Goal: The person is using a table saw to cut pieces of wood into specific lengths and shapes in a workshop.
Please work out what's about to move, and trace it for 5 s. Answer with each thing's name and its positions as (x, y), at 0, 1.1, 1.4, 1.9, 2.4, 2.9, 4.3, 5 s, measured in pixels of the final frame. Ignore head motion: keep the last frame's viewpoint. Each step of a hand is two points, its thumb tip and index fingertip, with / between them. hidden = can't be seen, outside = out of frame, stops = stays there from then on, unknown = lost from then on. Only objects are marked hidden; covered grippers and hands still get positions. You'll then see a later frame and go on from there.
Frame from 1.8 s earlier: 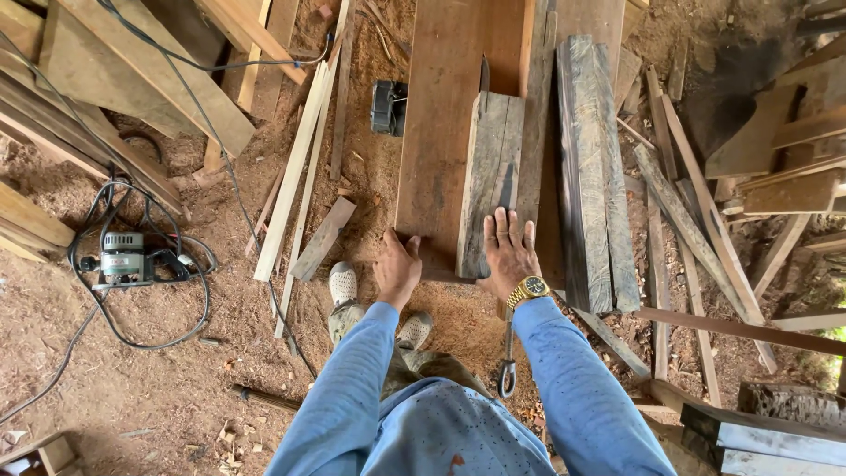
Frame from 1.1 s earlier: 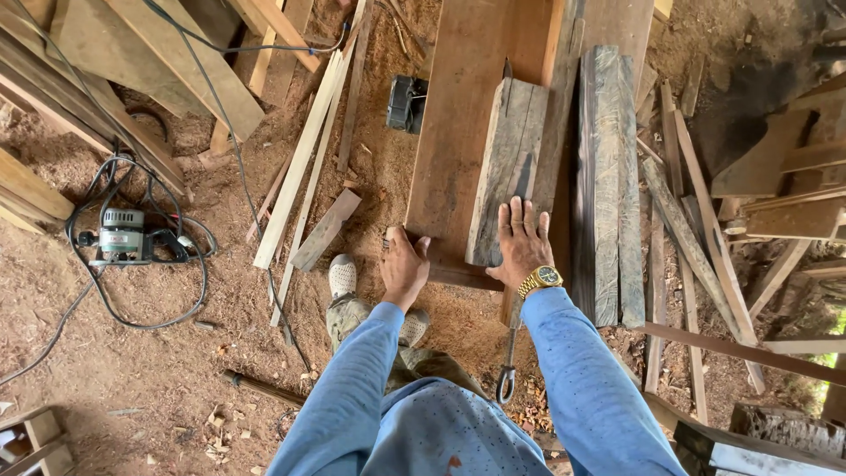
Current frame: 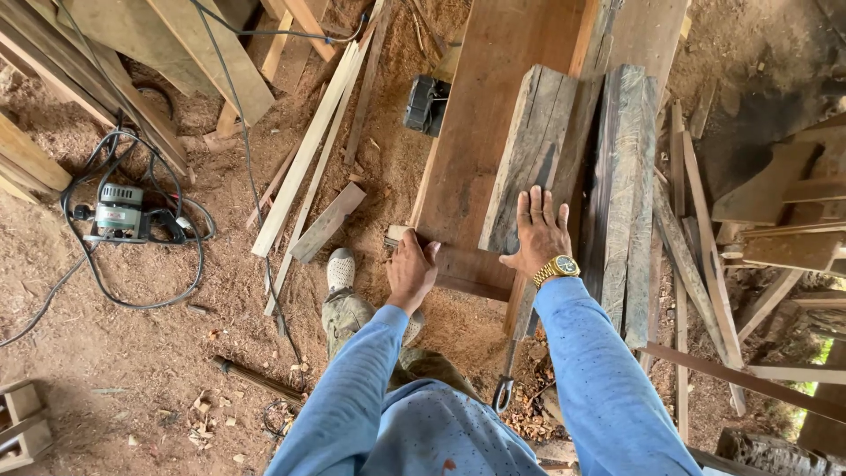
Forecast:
short weathered gray wood block: (531, 160) (539, 145) (542, 140) (548, 127) (547, 125) (550, 120) (561, 95) (563, 89)
left hand: (435, 242)/(415, 240) (433, 244)/(415, 239) (434, 245)/(415, 241) (434, 246)/(415, 242) (434, 251)/(415, 252) (431, 253)/(413, 256) (433, 260)/(413, 259) (428, 266)/(410, 267)
right hand: (499, 260)/(524, 192) (506, 247)/(533, 177) (507, 244)/(535, 173) (510, 236)/(539, 164) (513, 231)/(538, 160) (514, 226)/(542, 154) (523, 209)/(552, 133) (523, 202)/(552, 127)

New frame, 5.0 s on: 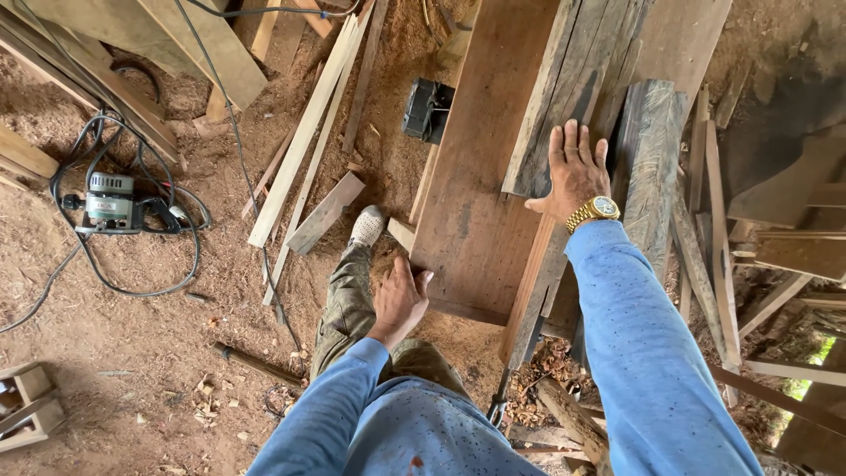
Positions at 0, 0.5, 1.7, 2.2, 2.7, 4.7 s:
short weathered gray wood block: (572, 86) (575, 87) (585, 65) (573, 21) outside (318, 260)
left hand: (427, 272)/(409, 273) (429, 274)/(407, 273) (422, 292)/(402, 290) (396, 325)/(375, 316) (395, 244)/(373, 232) unknown
right hand: (528, 206)/(560, 127) (529, 204)/(564, 124) (538, 179)/(567, 95) (544, 140)/(560, 48) (515, 91)/outside (298, 411)/(312, 345)

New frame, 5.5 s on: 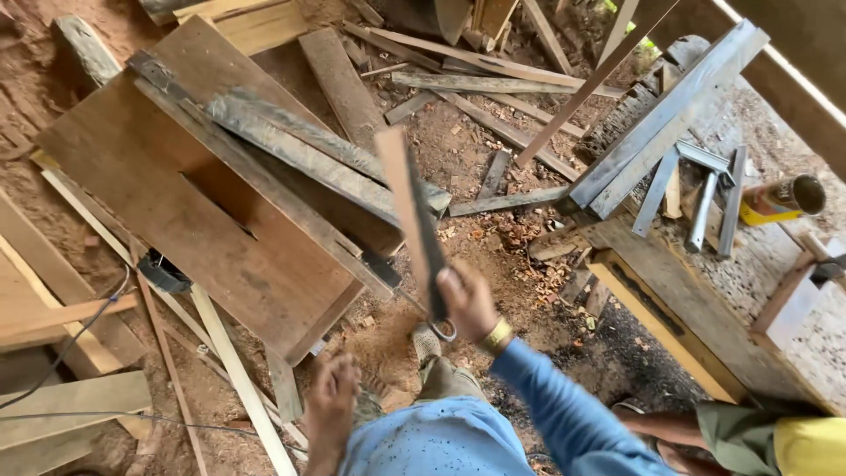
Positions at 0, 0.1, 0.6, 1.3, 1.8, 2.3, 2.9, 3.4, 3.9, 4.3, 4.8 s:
short tapered pink and dark wood offcut: (414, 225) (455, 156) (425, 188) stops
long board with pale pink face and gray edges: (317, 161) (317, 161) (355, 163) (370, 187) (392, 227) (323, 322) (327, 311) (327, 302) (321, 296) stops
left hand: (347, 365)/(356, 369) (351, 385)/(356, 389) (358, 410)/(354, 404) (409, 224)/(362, 217) (399, 241)/(380, 236) (318, 329)/(289, 319) (319, 323)/(308, 313) (320, 305)/(297, 304) (313, 296)/(288, 295) (309, 292)/(288, 294) (308, 288)/(289, 290)
right hand: (446, 270)/(437, 271) (491, 203)/(481, 201) (414, 243)/(418, 202) (438, 279)/(455, 252) (482, 298)/(467, 279) (434, 417)/(407, 351) (420, 408)/(391, 360) (401, 410)/(372, 355) (408, 384)/(365, 348) stops

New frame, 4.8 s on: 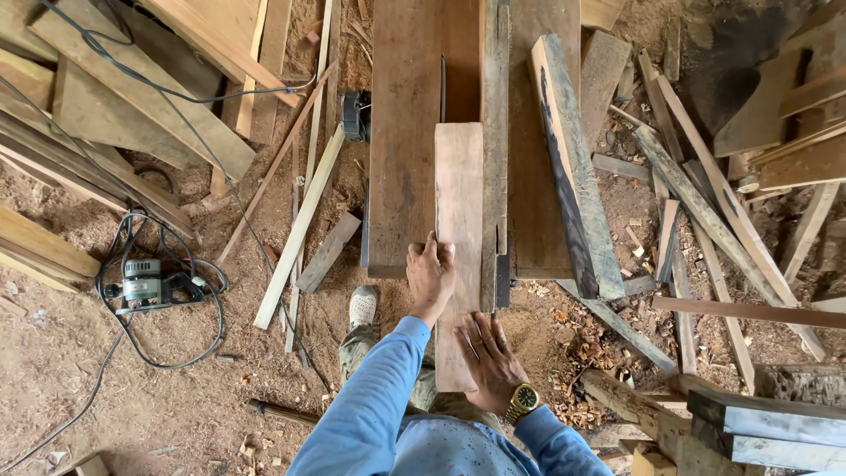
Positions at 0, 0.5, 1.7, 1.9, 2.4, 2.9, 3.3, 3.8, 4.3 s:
long board with pale pink face and gray edges: (459, 257) (458, 253) (460, 241) (462, 239) (465, 231) (463, 223) (462, 215) (462, 211) (459, 204)
left hand: (449, 245)/(432, 233) (449, 241)/(433, 231) (444, 374)/(437, 326) (443, 373)/(438, 323) (443, 367)/(438, 316) (438, 359)/(435, 307) (437, 347)/(436, 297) (440, 345)/(436, 292) (443, 335)/(437, 287)
right hand: (470, 387)/(459, 326) (471, 388)/(461, 323) (480, 366)/(461, 307) (479, 364)/(462, 305) (473, 357)/(464, 293) (460, 357)/(462, 283) (461, 353)/(463, 274) (465, 342)/(462, 268) (464, 338)/(460, 262)

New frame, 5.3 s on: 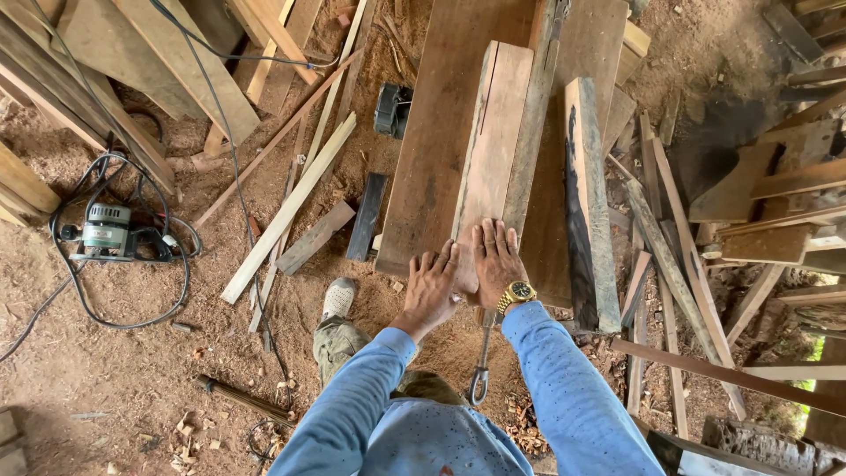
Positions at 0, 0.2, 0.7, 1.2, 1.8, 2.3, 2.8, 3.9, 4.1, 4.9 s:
long board with pale pink face and gray edges: (492, 167) (493, 163) (498, 152) (496, 144) (500, 129) (505, 117) (508, 106) (513, 95) (513, 89) (518, 78)
left hand: (454, 293)/(453, 244) (450, 288)/(454, 241) (453, 276)/(455, 232) (405, 254)/(368, 229) (406, 254)/(384, 251) (404, 255)/(384, 256) (403, 256)/(382, 258) (397, 261)/(377, 263) stops
right hand: (468, 302)/(481, 224) (467, 299)/(482, 222) (461, 291)/(486, 212) (477, 279)/(488, 203) (483, 265)/(491, 189) (484, 257)/(494, 180) (486, 246)/(497, 170) (487, 231)/(500, 152) (488, 226)/(503, 146) (495, 212)/(510, 131)

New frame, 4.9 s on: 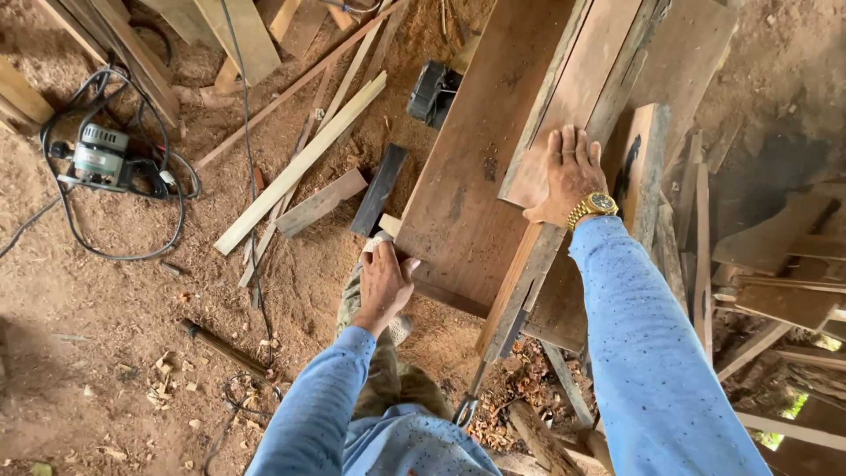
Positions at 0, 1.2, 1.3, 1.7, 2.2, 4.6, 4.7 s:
long board with pale pink face and gray edges: (580, 71) (585, 57) (586, 51) (592, 33) (600, 23) outside outside
long thin dark-edged wood strip: hidden (553, 63) (553, 63) (553, 63) (553, 63) (489, 258) (587, 298)
left hand: (415, 255)/(391, 251) (412, 267)/(387, 264) (412, 269)/(387, 264) (408, 274)/(386, 269) (456, 161)/(433, 149) (432, 314)/(438, 265) (512, 342)/(516, 289)
right hand: (529, 216)/(560, 129) (536, 196)/(569, 106) (538, 195)/(569, 105) (545, 176)/(577, 84) (549, 167)/(579, 75) outside outside

